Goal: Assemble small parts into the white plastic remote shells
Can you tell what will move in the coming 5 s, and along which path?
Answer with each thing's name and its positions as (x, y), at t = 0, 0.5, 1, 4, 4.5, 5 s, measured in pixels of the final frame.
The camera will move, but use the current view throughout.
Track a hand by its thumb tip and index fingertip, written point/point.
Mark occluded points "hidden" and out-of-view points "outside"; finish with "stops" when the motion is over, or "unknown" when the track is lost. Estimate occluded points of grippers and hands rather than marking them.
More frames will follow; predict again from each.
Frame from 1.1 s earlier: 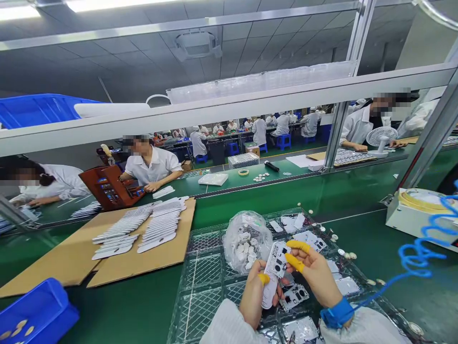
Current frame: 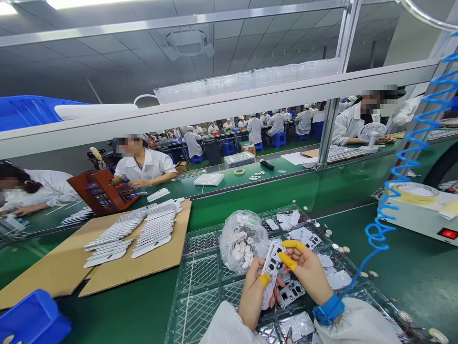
white plastic remote shell: (270, 273) (270, 273) (274, 272) hidden (262, 210) (262, 210)
small white circuit board: (274, 261) (273, 262) (277, 265) hidden (262, 209) (262, 209)
bunch of white remote shells: (152, 242) (152, 242) (152, 242) (159, 256) (205, 279) (428, 275)
left hand: (273, 273)/(271, 270) (273, 267)/(271, 270) (278, 271)/(276, 274) (164, 268)/(155, 258) (228, 274)/(232, 254) (408, 279)/(407, 255)

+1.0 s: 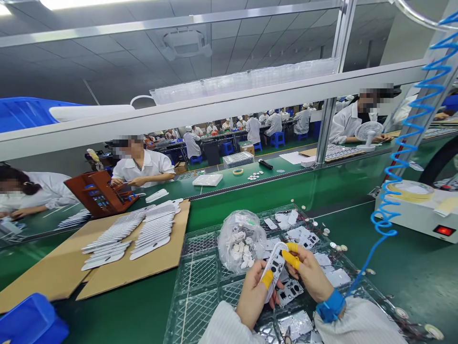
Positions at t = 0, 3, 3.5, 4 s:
white plastic remote shell: (273, 271) hidden (260, 210) (260, 210)
small white circuit board: (276, 265) hidden (261, 208) (261, 208)
bunch of white remote shells: (150, 244) (158, 257) (202, 281) (420, 272)
left hand: (275, 270)/(274, 273) (162, 270)/(153, 260) (226, 274)/(229, 255) (402, 276)/(401, 252)

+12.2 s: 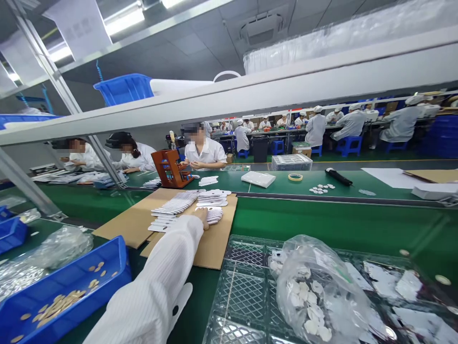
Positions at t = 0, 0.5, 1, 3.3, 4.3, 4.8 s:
bunch of white remote shells: hidden hidden hidden hidden outside (176, 319)

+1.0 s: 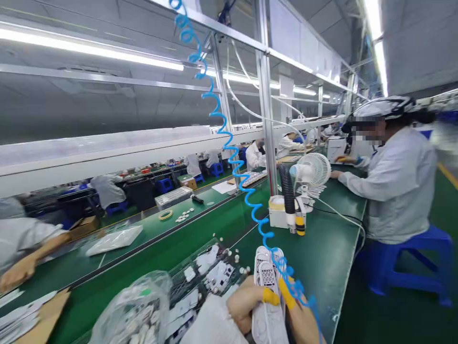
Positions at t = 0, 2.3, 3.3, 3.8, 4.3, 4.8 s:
bunch of white remote shells: (269, 295) (289, 288) hidden hidden hidden hidden
left hand: (279, 304)/(286, 285) (299, 279)/(292, 264) unknown
right hand: (284, 289)/(281, 277) (299, 272)/(294, 266) unknown

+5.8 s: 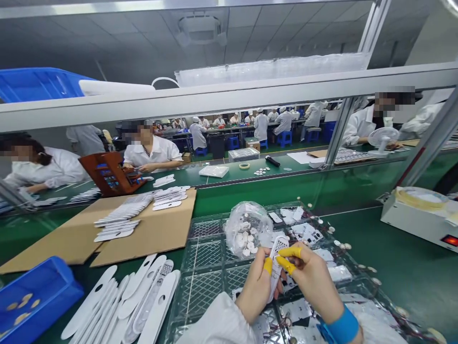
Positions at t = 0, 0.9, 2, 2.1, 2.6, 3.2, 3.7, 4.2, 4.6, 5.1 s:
white plastic remote shell: (275, 268) (259, 263) (255, 267) (255, 268) (255, 270) (267, 271) (264, 270) stops
small white circuit board: hidden hidden (286, 277) (294, 257) (288, 258) (277, 259) (270, 258) stops
left hand: (274, 257)/(276, 261) (277, 267)/(277, 257) (268, 257)/(270, 260) (266, 255)/(271, 261) (266, 256)/(274, 261) (281, 288)/(284, 258) (279, 271)/(286, 256) (281, 275)/(290, 260) (279, 273)/(286, 254) (281, 274)/(286, 253)
right hand: (281, 258)/(279, 257) (283, 265)/(275, 261) (292, 279)/(291, 283) (307, 258)/(301, 251) unknown

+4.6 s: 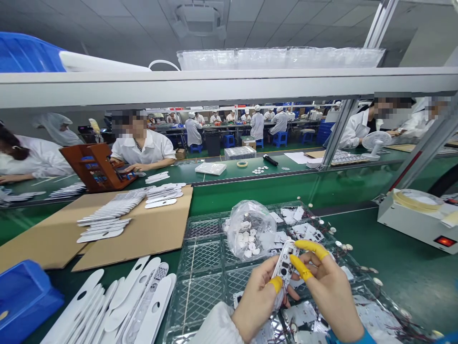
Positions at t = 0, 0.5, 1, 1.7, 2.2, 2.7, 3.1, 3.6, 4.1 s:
white plastic remote shell: (282, 274) (283, 275) (283, 277) (276, 274) (282, 219) (268, 200) stops
small white circuit board: (286, 263) (286, 265) (287, 267) (278, 258) (282, 214) (268, 198) stops
white plastic remote shell: hidden hidden hidden hidden hidden (144, 328) (144, 328) (153, 320) (273, 278)
small round white button: hidden hidden hidden hidden hidden hidden (247, 242) (251, 248) (284, 265)
left hand: (289, 278)/(295, 258) (291, 279)/(295, 256) (292, 282)/(297, 259) (282, 270)/(286, 250) (282, 269)/(277, 253) (286, 273)/(283, 267) (213, 318)/(223, 304) (145, 339)/(155, 323) (277, 263)/(275, 264)
right hand: (296, 262)/(298, 247) (301, 263)/(303, 249) (297, 257)/(293, 250) (293, 262)/(291, 252) (290, 232)/(294, 233) (287, 224)/(282, 219) (251, 245)/(245, 242) (256, 249)/(250, 244) (289, 272)/(284, 265)

